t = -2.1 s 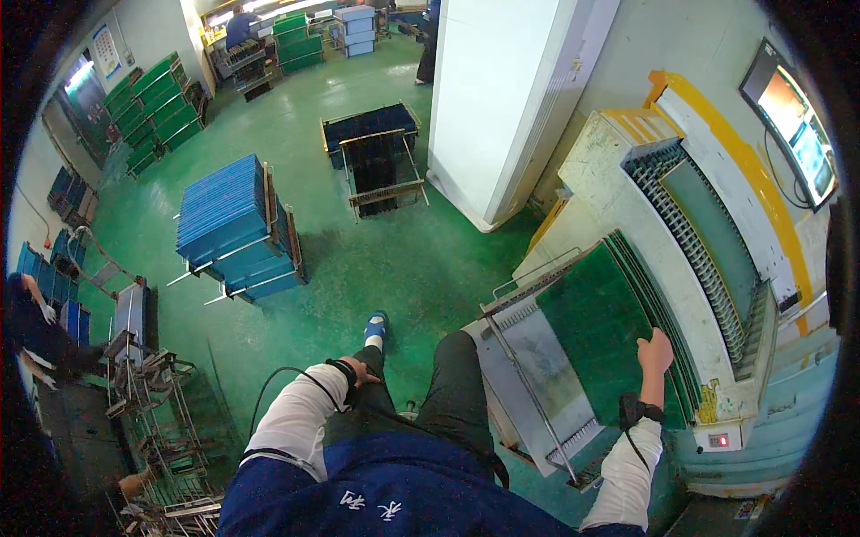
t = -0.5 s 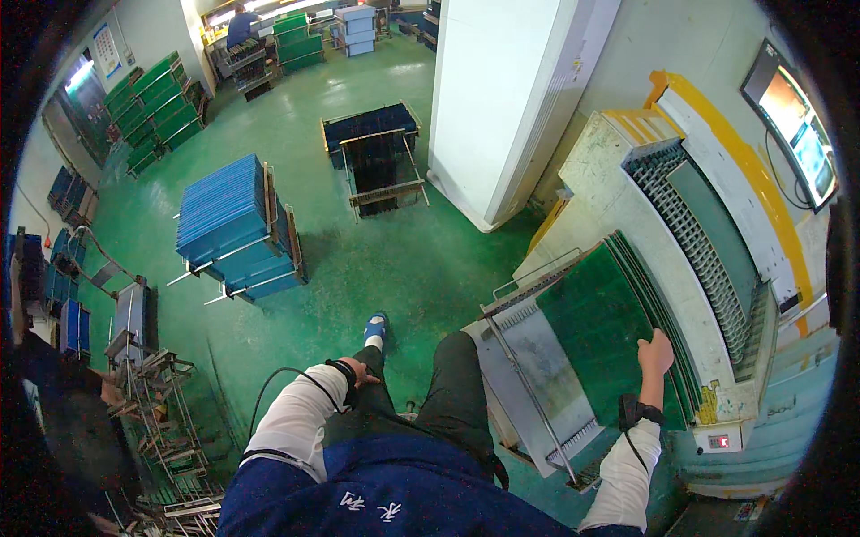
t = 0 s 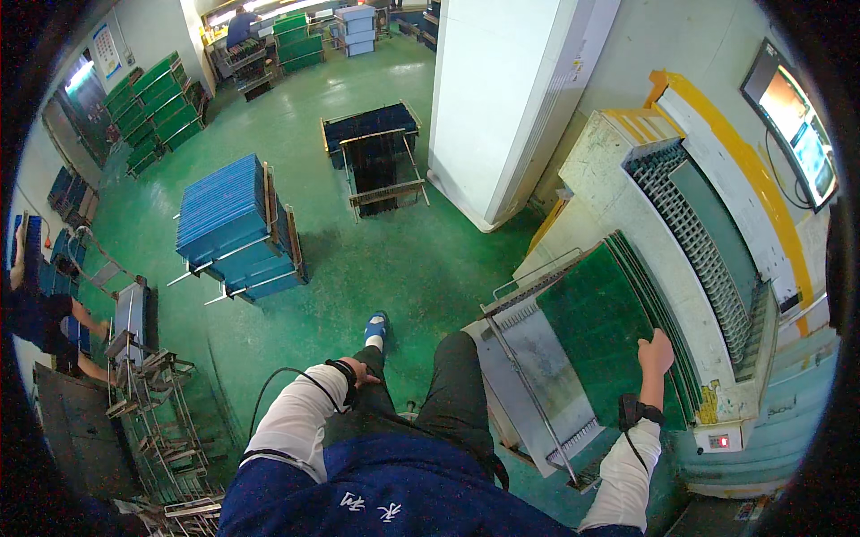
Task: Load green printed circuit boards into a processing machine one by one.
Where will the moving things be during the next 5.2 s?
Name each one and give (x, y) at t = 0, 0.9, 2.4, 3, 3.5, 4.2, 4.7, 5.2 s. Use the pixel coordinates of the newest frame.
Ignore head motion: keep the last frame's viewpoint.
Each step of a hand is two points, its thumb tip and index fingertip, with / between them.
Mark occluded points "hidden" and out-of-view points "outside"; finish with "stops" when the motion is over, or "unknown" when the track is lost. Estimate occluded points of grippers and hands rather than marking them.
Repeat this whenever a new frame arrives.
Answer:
green circuit board: (598, 332) (595, 328) (716, 281) (722, 271) (722, 270) (727, 267) (743, 257) (743, 257)
left hand: (375, 394)/(366, 374) (351, 391)/(368, 374) (357, 386)/(372, 375) (355, 390)/(362, 372) (366, 391)/(363, 378) (350, 386)/(380, 380) (363, 395)/(364, 379) (368, 384)/(356, 376)
right hand: (642, 344)/(656, 334) (641, 337)/(653, 328) (693, 332)/(691, 331) (691, 309)/(686, 310) (694, 306)/(687, 305) (695, 311)/(688, 307) (644, 341)/(654, 329) (641, 344)/(654, 333)

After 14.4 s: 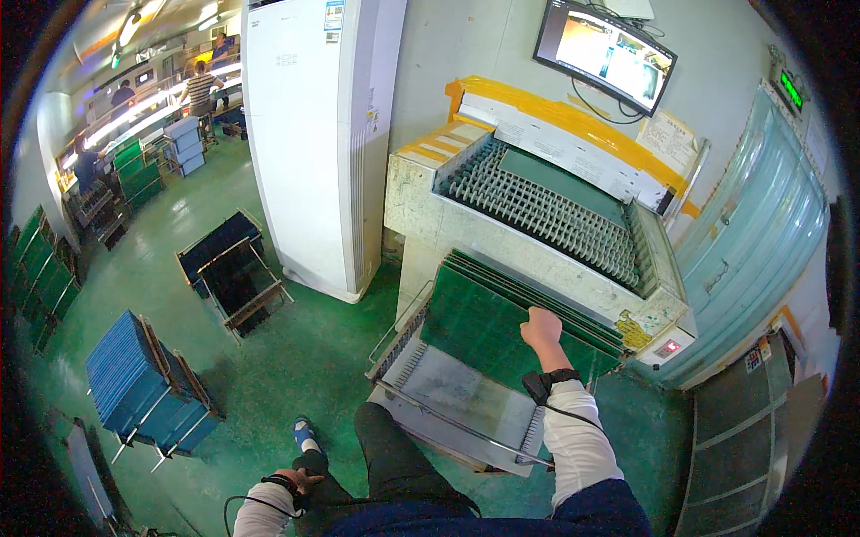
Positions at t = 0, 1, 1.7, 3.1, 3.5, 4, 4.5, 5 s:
green circuit board: (496, 330) (495, 330) (495, 329) (498, 331) (537, 287) (559, 207) (548, 212) (544, 206)
left hand: (309, 493)/(318, 477) (306, 491)/(322, 479) (304, 487)/(297, 483) (311, 494)/(317, 479) (311, 495)/(314, 476) (307, 489)/(303, 479) (308, 494)/(314, 479) (303, 499)/(317, 478)
right hand: (529, 325)/(533, 321) (527, 324)/(532, 320) (528, 324)/(532, 320) (528, 326)/(533, 321) (590, 273)/(600, 259) (603, 256)/(602, 256) (572, 249)/(560, 256) (560, 258)/(554, 263)

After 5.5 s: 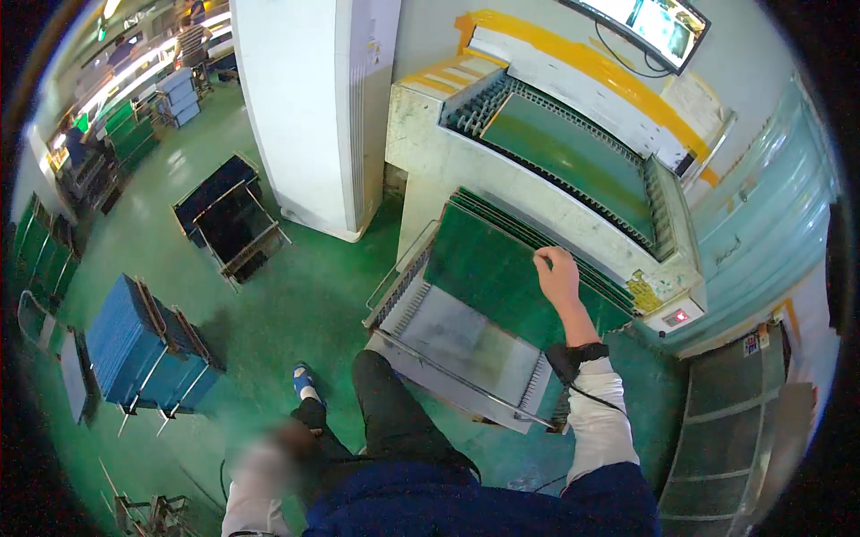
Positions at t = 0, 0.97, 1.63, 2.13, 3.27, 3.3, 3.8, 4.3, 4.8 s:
left hand: (297, 448)/(322, 433) (294, 456)/(320, 434) (296, 461)/(318, 432) (294, 454)/(318, 432) (327, 436)/(314, 428) stops
right hand: (538, 259)/(541, 254) (530, 281)/(533, 269) (529, 287)/(532, 270) (527, 290)/(530, 276) (545, 273)/(553, 260) (545, 273)/(553, 259) (543, 273)/(552, 256) stops

